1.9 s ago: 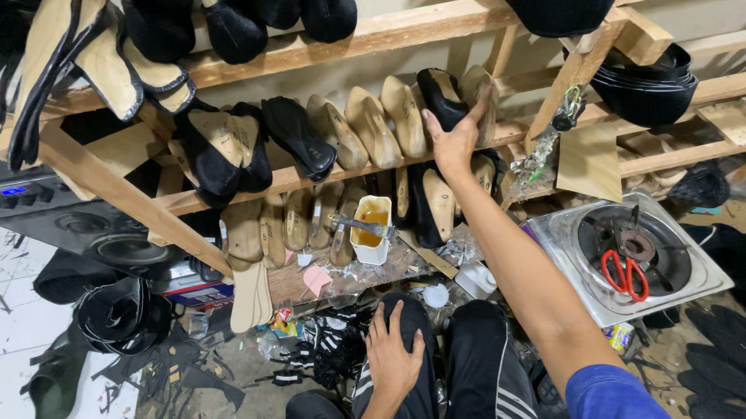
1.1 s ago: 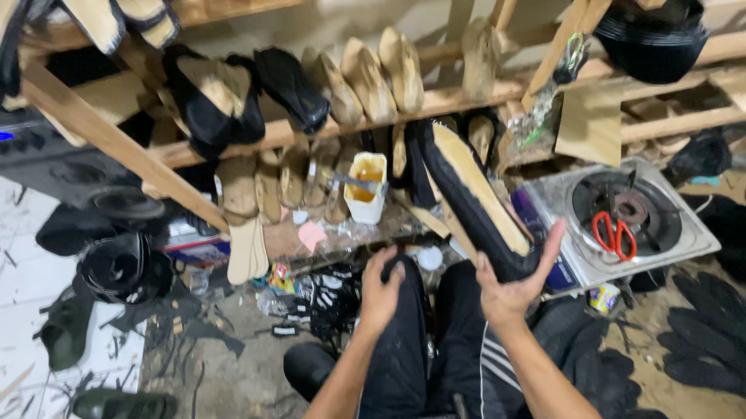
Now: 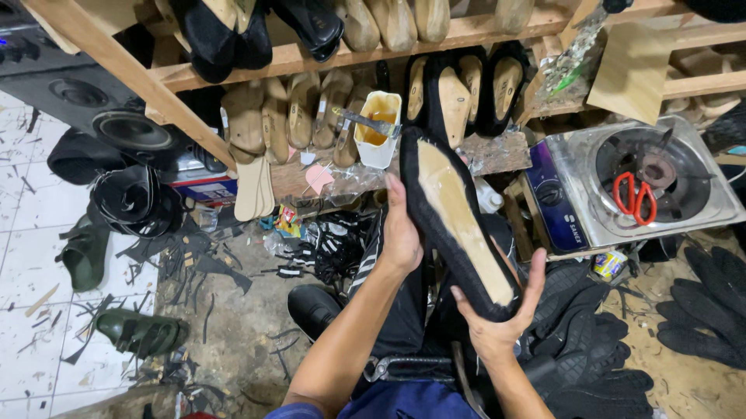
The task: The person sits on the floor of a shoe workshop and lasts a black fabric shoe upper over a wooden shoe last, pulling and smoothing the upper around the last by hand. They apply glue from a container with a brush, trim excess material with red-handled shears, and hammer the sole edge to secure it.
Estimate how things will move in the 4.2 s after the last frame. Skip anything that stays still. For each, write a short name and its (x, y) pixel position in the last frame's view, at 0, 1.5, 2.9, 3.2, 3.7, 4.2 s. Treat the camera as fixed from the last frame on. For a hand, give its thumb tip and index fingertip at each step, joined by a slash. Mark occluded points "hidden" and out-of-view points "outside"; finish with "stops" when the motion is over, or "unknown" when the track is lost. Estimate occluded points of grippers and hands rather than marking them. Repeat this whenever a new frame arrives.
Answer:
black shoe upper on a wooden last: (459, 223) outside stops
bare wooden shoe last marked 8: (302, 111) (302, 111) (302, 111) (302, 111) (296, 109) (284, 150)
left hand: (388, 177)/(428, 161) (411, 232)/(394, 202) (356, 192)/(348, 174) (293, 116)/(280, 102) (298, 105)/(285, 119) (282, 170)/(289, 170)
right hand: (455, 289)/(542, 253) (448, 179)/(489, 135) (453, 253)/(482, 220) (458, 253)/(488, 220) stops

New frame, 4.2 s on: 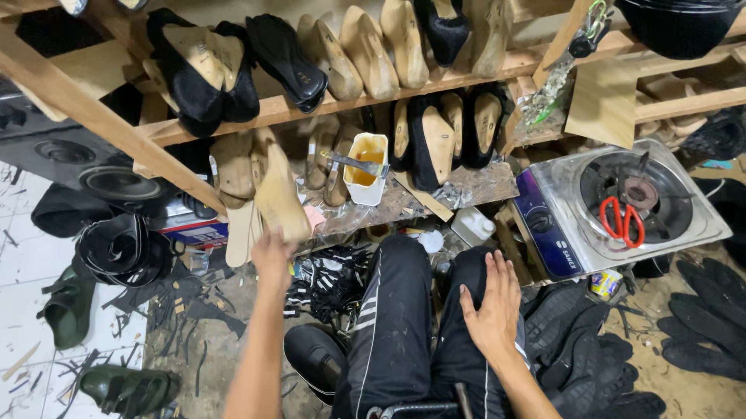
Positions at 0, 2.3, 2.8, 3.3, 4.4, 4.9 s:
bare wooden shoe last marked 8: (280, 192) (459, 284) (458, 283) (458, 283) (428, 282) (438, 292)
black and tan insole: (287, 63) (287, 63) (287, 63) (287, 63) (281, 59) (243, 61)
left hand: (278, 213)/(285, 212) (404, 269)/(404, 254) unknown

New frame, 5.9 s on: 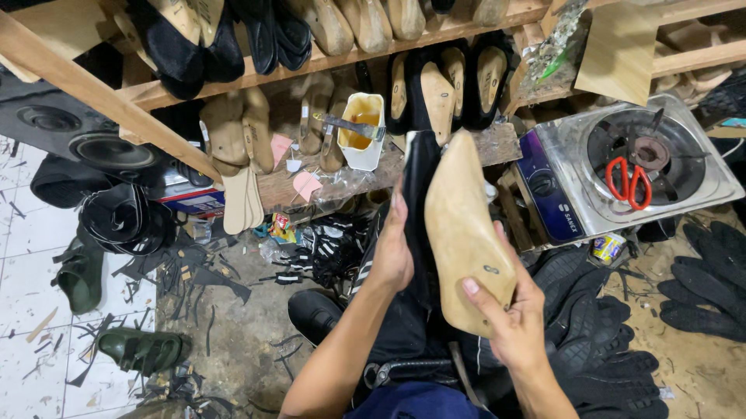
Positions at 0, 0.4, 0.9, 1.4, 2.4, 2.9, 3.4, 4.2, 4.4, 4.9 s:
bare wooden shoe last marked 8: (466, 236) (453, 237) (427, 194) (425, 190) (424, 183) (440, 216) (443, 224) (472, 225) (490, 219) (474, 239)
black and tan insole: (417, 198) (421, 193) hidden hidden hidden (423, 159) (423, 163) (446, 183) (490, 206) (474, 229)
left hand: (399, 200)/(406, 172) (440, 211)/(428, 178) (391, 144)/(439, 143) (387, 142)/(436, 139) (396, 144)/(435, 135) (398, 177)/(454, 158) (398, 186)/(456, 166) (474, 234)/(455, 177) (467, 249)/(493, 198) (482, 240)/(490, 203)
right hand: (467, 284)/(495, 230) (453, 285)/(479, 229) (461, 276)/(463, 234) (451, 268)/(463, 231) (466, 276)/(465, 229) (461, 310)/(474, 248) (464, 315)/(483, 247) (498, 297)/(464, 258) (518, 282)/(548, 252) (496, 275)/(474, 242)

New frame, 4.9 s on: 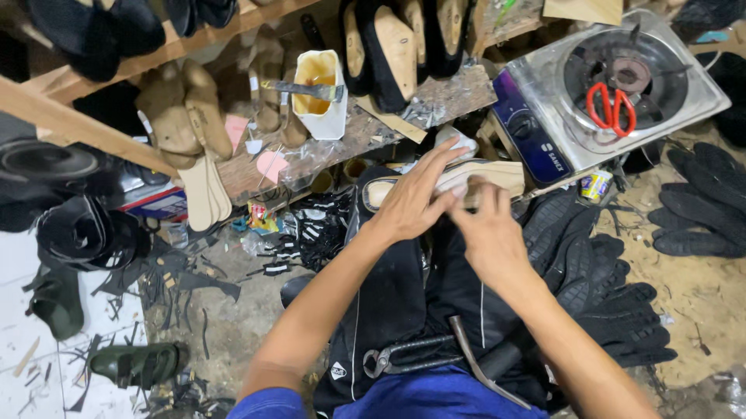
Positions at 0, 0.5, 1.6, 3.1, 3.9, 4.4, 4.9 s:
bare wooden shoe last marked 8: (449, 193) (433, 194) (433, 195) (435, 204) (410, 204) (417, 206) (421, 205)
black and tan insole: (449, 184) (431, 184) (432, 187) (434, 193) (408, 195) (415, 196) (419, 195)
left hand: (456, 193)/(461, 151) (395, 210)/(375, 175) (393, 212)/(379, 176) (388, 220)/(377, 185) (369, 227)/(356, 191) (377, 225)/(363, 190) (376, 223)/(362, 188)
right hand: (478, 228)/(449, 196) (469, 223)/(415, 192) (417, 207)/(420, 175) (417, 121)/(411, 100) (373, 125)/(358, 106) (319, 129)/(330, 76) (364, 120)/(358, 121)

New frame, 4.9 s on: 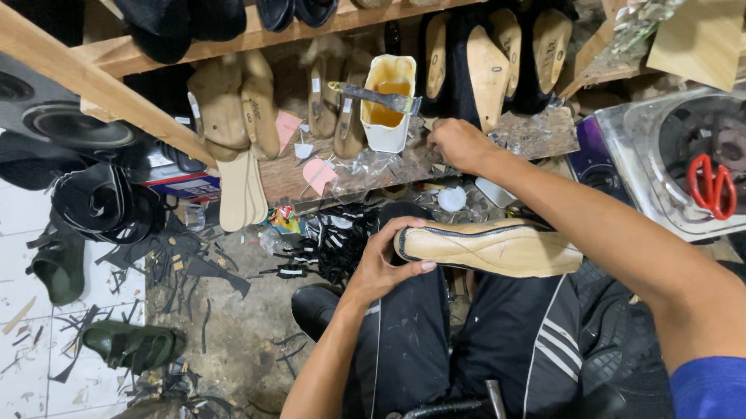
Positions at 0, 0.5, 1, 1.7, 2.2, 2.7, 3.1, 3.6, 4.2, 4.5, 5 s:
bare wooden shoe last marked 8: (487, 258) (480, 257) (493, 256) (537, 269) (533, 265) (528, 264) (533, 271) (511, 267) (503, 267) (506, 268) (525, 276)
black and tan insole: (487, 247) (480, 246) (493, 247) (540, 261) (539, 257) (533, 254) (534, 260) (511, 258) (503, 258) (506, 259) (526, 265)
cobbler's hammer with black handle: (499, 403) (499, 403) (499, 403) (499, 403) (499, 403) (499, 403) outside (590, 329) (551, 316) (554, 322) (536, 334)
left hand: (431, 267)/(422, 224) (425, 267)/(414, 224) (442, 264)/(432, 220) (476, 278)/(464, 229) (465, 276)/(457, 226) (471, 274)/(465, 227) (473, 272)/(468, 226) (472, 275)/(464, 228) (466, 275)/(459, 229) stops
right hand: (431, 146)/(422, 145) (426, 153)/(424, 151) (463, 206)/(460, 207) (466, 243)/(468, 234) (456, 254)/(457, 244) (510, 291)/(510, 272) outside/(552, 406) (526, 324)/(531, 308) (518, 299)/(521, 295) (505, 304)/(511, 294) (511, 347)/(516, 321)

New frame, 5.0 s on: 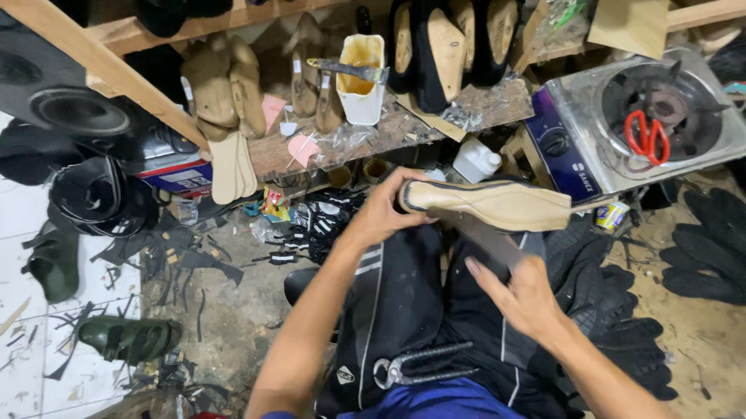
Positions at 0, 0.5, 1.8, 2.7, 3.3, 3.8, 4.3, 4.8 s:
bare wooden shoe last marked 8: (487, 213) (538, 207) (443, 209) (494, 238) (473, 240) (429, 276) (448, 277) (455, 311)
black and tan insole: (487, 203) (537, 196) hidden (487, 161) (458, 163) (415, 198) (449, 200) (455, 221)
cobbler's hammer with black handle: (492, 247) (521, 377) stops
red-handled shears: (647, 130) (647, 130) (647, 130) (647, 130) (647, 130) (645, 128) (594, 219) (505, 298)
left hand: (433, 220)/(425, 179) (524, 240)/(535, 178) (410, 146)/(444, 147) (453, 172)/(519, 172) (474, 190)/(469, 171) (421, 220)/(421, 213) (454, 225)/(456, 211) (468, 254)/(472, 236)
right hand: (477, 273)/(482, 252) (533, 331)/(561, 298) (472, 315)/(540, 226) (507, 334)/(493, 273) (482, 328)/(481, 275) (637, 134)/(657, 118) (567, 217)/(566, 225) (495, 301)/(512, 282)

